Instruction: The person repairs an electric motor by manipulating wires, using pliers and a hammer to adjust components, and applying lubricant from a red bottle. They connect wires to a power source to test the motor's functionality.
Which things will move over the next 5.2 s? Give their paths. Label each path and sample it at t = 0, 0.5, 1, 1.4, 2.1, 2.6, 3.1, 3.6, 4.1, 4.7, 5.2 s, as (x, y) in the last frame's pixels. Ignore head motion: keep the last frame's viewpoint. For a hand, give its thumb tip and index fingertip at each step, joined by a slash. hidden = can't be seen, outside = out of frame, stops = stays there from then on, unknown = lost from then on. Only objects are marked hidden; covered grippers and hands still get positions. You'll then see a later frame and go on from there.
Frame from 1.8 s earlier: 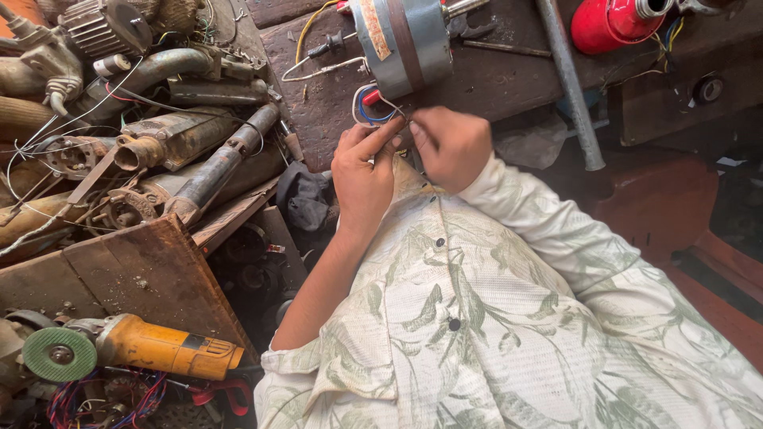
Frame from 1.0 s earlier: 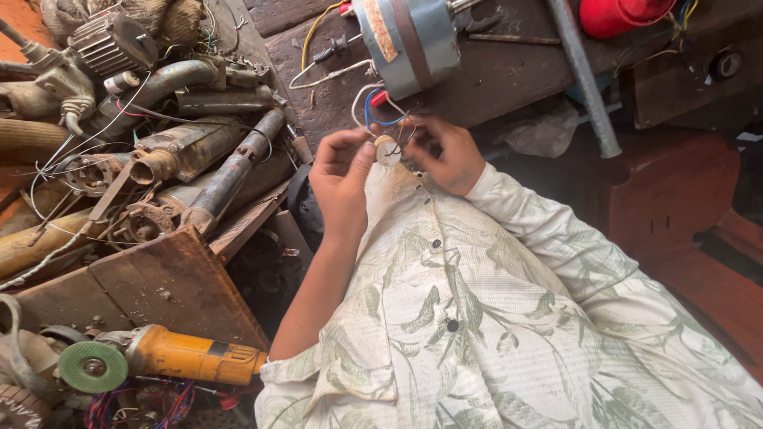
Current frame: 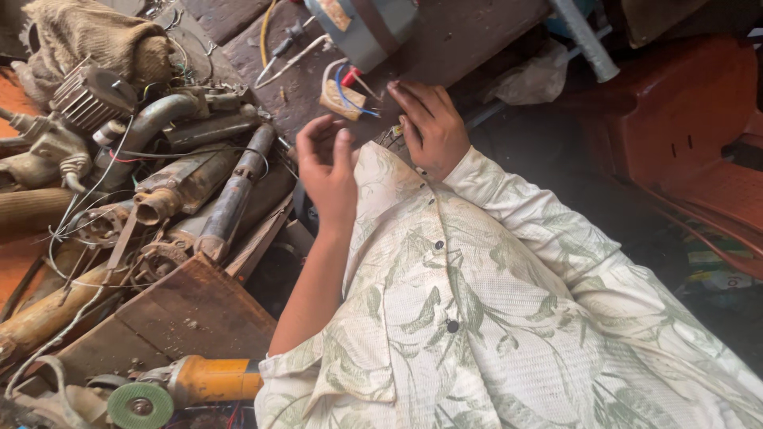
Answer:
long dark grey power cable: hidden hidden hidden (447, 159) (478, 195) (512, 235) (526, 277) (529, 316) (541, 323) (431, 293) (351, 345)
left hand: (344, 132)/(330, 119) (295, 211)/(286, 209) (387, 279)/(379, 281) (385, 332)/(379, 335) (421, 239)/(425, 232) (492, 239)/(485, 223) (475, 254)/(463, 248) (391, 293)/(352, 296) (472, 316)/(452, 309) outside outside
right hand: (405, 119)/(392, 85) (523, 180)/(514, 169) (497, 160)/(484, 150) (460, 125)/(461, 124) (497, 210)/(494, 202) (527, 245)/(521, 229) (593, 308)/(567, 287) (626, 326)/(605, 318) (616, 344)/(608, 333) (512, 212)/(517, 203) (671, 211)/(686, 215)

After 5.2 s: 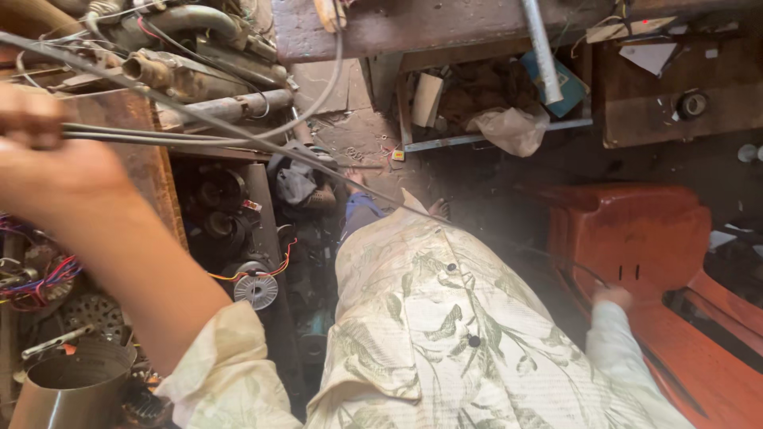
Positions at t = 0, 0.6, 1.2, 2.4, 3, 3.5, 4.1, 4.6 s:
long dark grey power cable: (248, 136) (514, 248) (422, 251) (349, 39) (385, 60) (370, 61) (371, 56) (367, 54)
left hand: outside (354, 356)/(356, 266) (282, 167)/(276, 163) (191, 5)/outside (218, 29)/outside (233, 32)/(207, 9) (242, 20)/(220, 1) (231, 27)/(209, 9)
right hand: (591, 255)/(602, 269) outside/(755, 219) (528, 286)/(538, 269) (698, 97)/(712, 77) (585, 84)/(588, 75) (582, 64)/(574, 62) (570, 55)/(559, 55) (582, 41)/(570, 49)

